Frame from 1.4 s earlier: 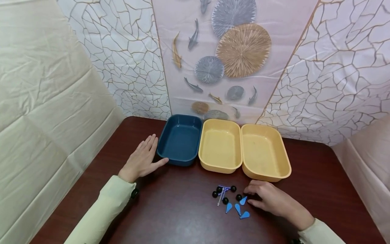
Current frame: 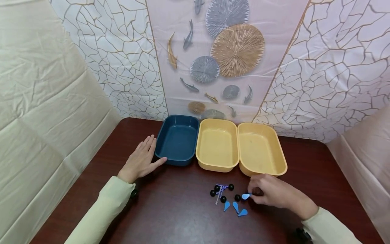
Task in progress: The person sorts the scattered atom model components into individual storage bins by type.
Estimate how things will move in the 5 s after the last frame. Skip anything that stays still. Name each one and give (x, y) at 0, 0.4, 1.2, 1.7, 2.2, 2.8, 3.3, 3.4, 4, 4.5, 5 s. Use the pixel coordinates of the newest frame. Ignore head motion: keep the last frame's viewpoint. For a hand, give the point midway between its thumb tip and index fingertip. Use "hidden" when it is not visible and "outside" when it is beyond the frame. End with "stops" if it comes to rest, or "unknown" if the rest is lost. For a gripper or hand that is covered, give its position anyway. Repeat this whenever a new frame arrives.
blue teardrop-shaped model piece: (246, 197) (247, 185) (220, 160) (194, 148) (183, 144) (181, 149) (180, 153) stops
right hand: (254, 195) (255, 184) (228, 160) (203, 148) (192, 144) (182, 147) (193, 141) (197, 141) (226, 156) (249, 173) (252, 195)

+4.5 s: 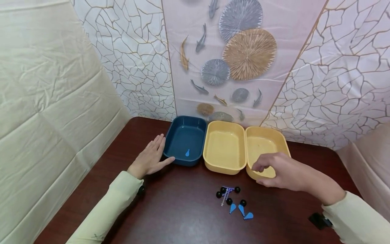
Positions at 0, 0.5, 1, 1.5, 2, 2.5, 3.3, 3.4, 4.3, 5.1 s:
blue teardrop-shaped model piece: (249, 216) (249, 216) (249, 216) (249, 216) (249, 217) (250, 212) (239, 182) (236, 179) (206, 153) (188, 143)
right hand: (257, 176) (260, 198) (256, 211) (253, 214) (254, 215) (256, 212) (248, 184) (245, 180) (213, 155) (195, 144)

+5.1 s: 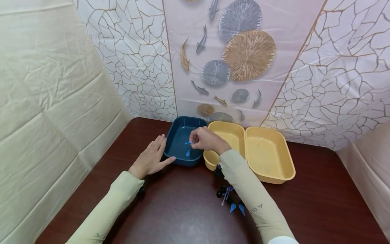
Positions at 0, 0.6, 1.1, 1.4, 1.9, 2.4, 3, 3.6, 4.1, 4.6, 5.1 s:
blue teardrop-shaped model piece: (242, 209) (242, 209) (242, 209) (242, 209) (242, 209) (242, 209) (242, 209) (242, 209) (241, 210) (243, 212) (241, 199)
right hand: (195, 144) (193, 139) (206, 137) (218, 142) (241, 160) (254, 188) (253, 210) (247, 215) (248, 214) (251, 213) (250, 199)

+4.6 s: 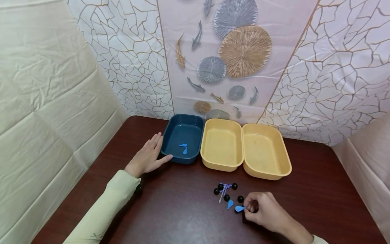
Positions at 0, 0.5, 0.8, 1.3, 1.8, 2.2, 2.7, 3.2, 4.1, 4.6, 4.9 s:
blue teardrop-shaped model piece: (239, 209) (238, 196) (236, 182) (225, 159) (209, 143) (195, 138) (181, 141) (180, 151) stops
right hand: (248, 209) (247, 196) (244, 182) (234, 159) (218, 143) (205, 138) (189, 140) (186, 141) (220, 157) (236, 180) (236, 193)

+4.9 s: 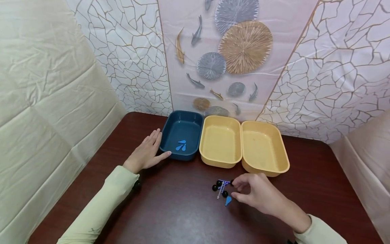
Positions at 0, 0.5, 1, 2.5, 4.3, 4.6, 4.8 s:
blue teardrop-shaped model piece: (229, 200) (229, 200) (228, 200) (229, 198) (232, 188) (233, 184) (234, 181)
right hand: (235, 189) (233, 200) (232, 201) (231, 201) (238, 191) (241, 186) (241, 182)

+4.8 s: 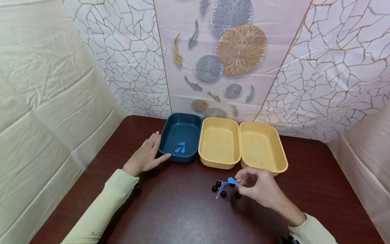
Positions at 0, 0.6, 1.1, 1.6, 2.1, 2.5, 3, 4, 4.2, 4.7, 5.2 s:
blue teardrop-shaped model piece: (232, 181) (219, 159) (205, 143) (190, 137) (186, 141) stops
right hand: (240, 182) (226, 160) (212, 145) (197, 138) (190, 133) (196, 133) (221, 139) (244, 183) (243, 190) (241, 194) (241, 190)

